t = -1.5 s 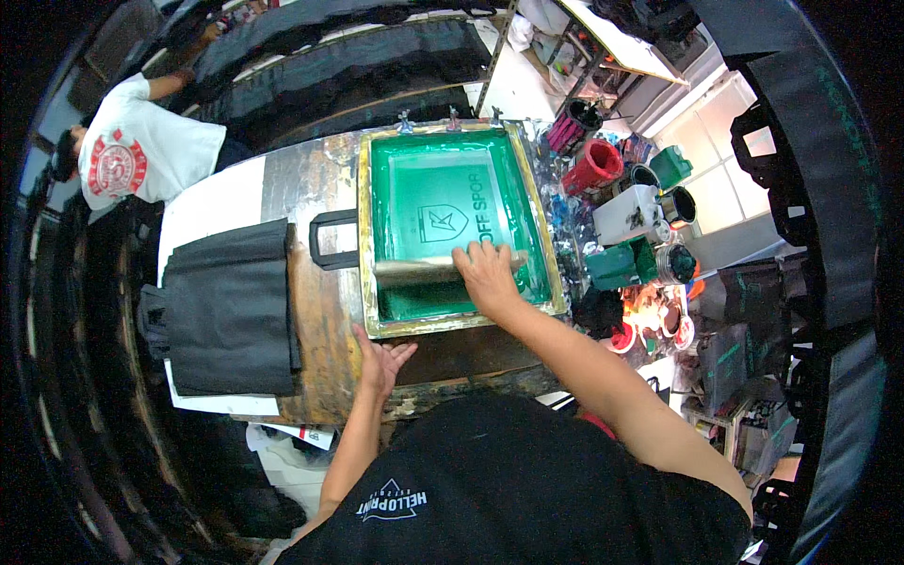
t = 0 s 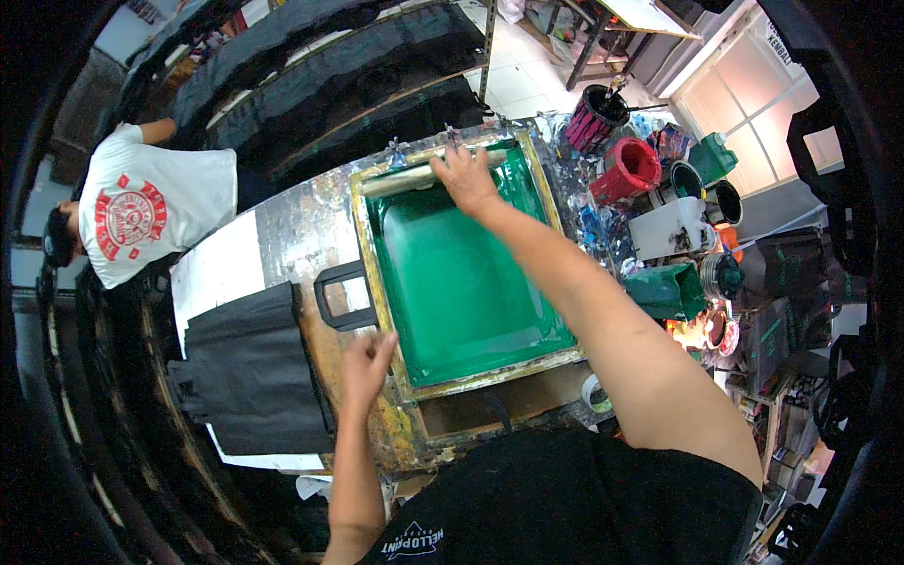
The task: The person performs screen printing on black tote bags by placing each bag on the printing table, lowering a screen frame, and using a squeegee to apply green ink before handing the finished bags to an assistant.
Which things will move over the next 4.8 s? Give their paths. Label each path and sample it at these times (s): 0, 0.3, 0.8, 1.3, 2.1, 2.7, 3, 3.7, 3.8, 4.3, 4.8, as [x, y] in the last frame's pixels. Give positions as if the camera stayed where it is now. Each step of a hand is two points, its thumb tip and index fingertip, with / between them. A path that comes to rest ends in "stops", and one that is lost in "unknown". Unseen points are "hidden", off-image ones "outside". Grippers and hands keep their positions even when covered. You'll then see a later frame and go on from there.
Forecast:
screen printing frame with green ink: [463, 268] [463, 268] [463, 268] [463, 268] [463, 268] [467, 270] [469, 267] [448, 194] [448, 186] [428, 177] [454, 174]
wooden squeegee: [431, 175] [423, 173] [435, 185] [465, 273] [486, 342] [488, 356] [484, 350] [431, 167] [427, 159] [401, 146] [427, 154]
black tote bag: [346, 295] [346, 295] [346, 295] [346, 295] [346, 295] [346, 295] [346, 295] [470, 274] [470, 274] [392, 310] [222, 431]
left hand: [396, 337]/[386, 344] [416, 193]/[379, 166] [427, 202]/[388, 204] [454, 293]/[418, 289] [450, 381]/[408, 350] [432, 389]/[392, 363] [423, 383]/[379, 355] [413, 350]/[370, 333] [413, 348]/[376, 328] [292, 331]/[286, 314] [294, 409]/[263, 402]
right hand: [451, 171]/[436, 157] [451, 169]/[433, 156] [481, 187]/[476, 173] [516, 276]/[505, 256] [530, 341]/[516, 318] [519, 363]/[504, 347] [520, 357]/[511, 333] [447, 169]/[499, 120] [449, 159]/[497, 107] [436, 141]/[484, 88] [479, 159]/[512, 105]

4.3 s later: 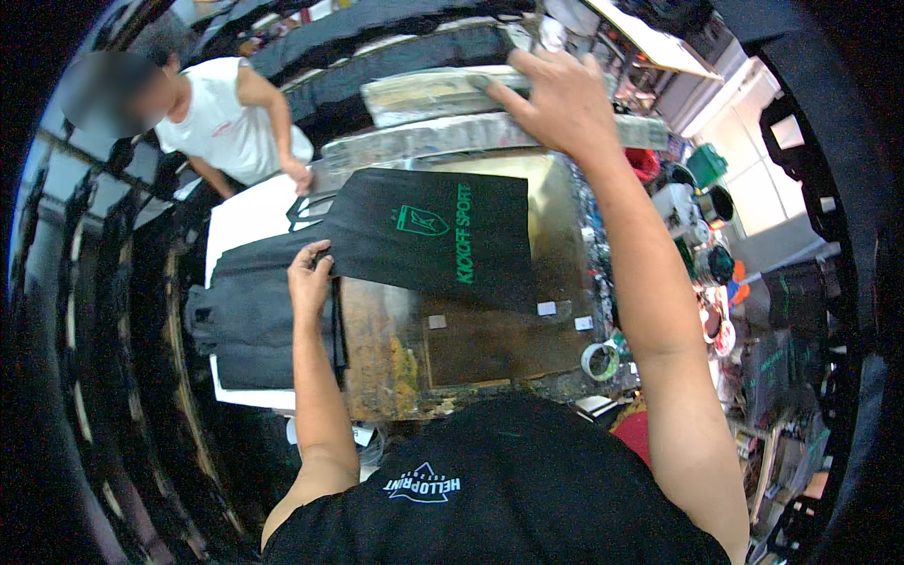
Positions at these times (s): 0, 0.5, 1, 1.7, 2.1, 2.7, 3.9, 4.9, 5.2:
screen printing frame with green ink: [473, 137] [494, 140] [495, 130] [489, 135] [487, 134] [482, 126] [485, 126] [492, 229] [496, 231]
wooden squeegee: [466, 92] [479, 105] [489, 93] [481, 99] [479, 98] [478, 91] [470, 97] [504, 288] [501, 284]
black tote bag: [428, 233] [257, 288] [257, 288] [257, 288] [257, 288] hidden hidden hidden hidden
black tote bag: [261, 318] [261, 318] [261, 318] [278, 310] [356, 280] [487, 227] [491, 242] [378, 242] [378, 242]
left hand: [328, 258]/[327, 243] [305, 348]/[276, 338] [329, 365]/[293, 350] [290, 353]/[288, 346] [418, 281]/[410, 276] [505, 321]/[495, 274] [538, 349]/[525, 295] [395, 321]/[426, 318] [397, 324]/[430, 320]
right hand: [489, 88]/[520, 68] [513, 107]/[536, 81] [531, 93]/[540, 66] [507, 102]/[531, 77] [497, 98]/[528, 77] [477, 77]/[529, 80] [481, 76]/[538, 79] [535, 293]/[525, 268] [533, 289]/[521, 268]

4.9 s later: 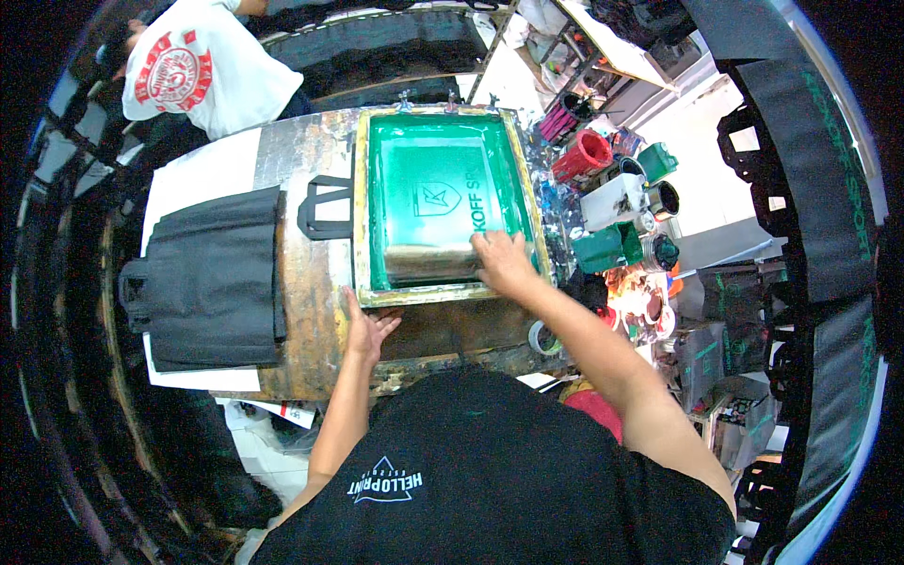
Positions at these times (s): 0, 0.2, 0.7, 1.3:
wooden squeegee: [455, 260] [451, 256] [437, 152] [432, 124]
left hand: [342, 289]/[371, 290] [343, 293]/[374, 292] [341, 302]/[366, 311] [358, 264]/[354, 284]
right hand: [485, 266]/[477, 240] [483, 263]/[473, 240] [462, 162]/[454, 137] [457, 132]/[449, 107]

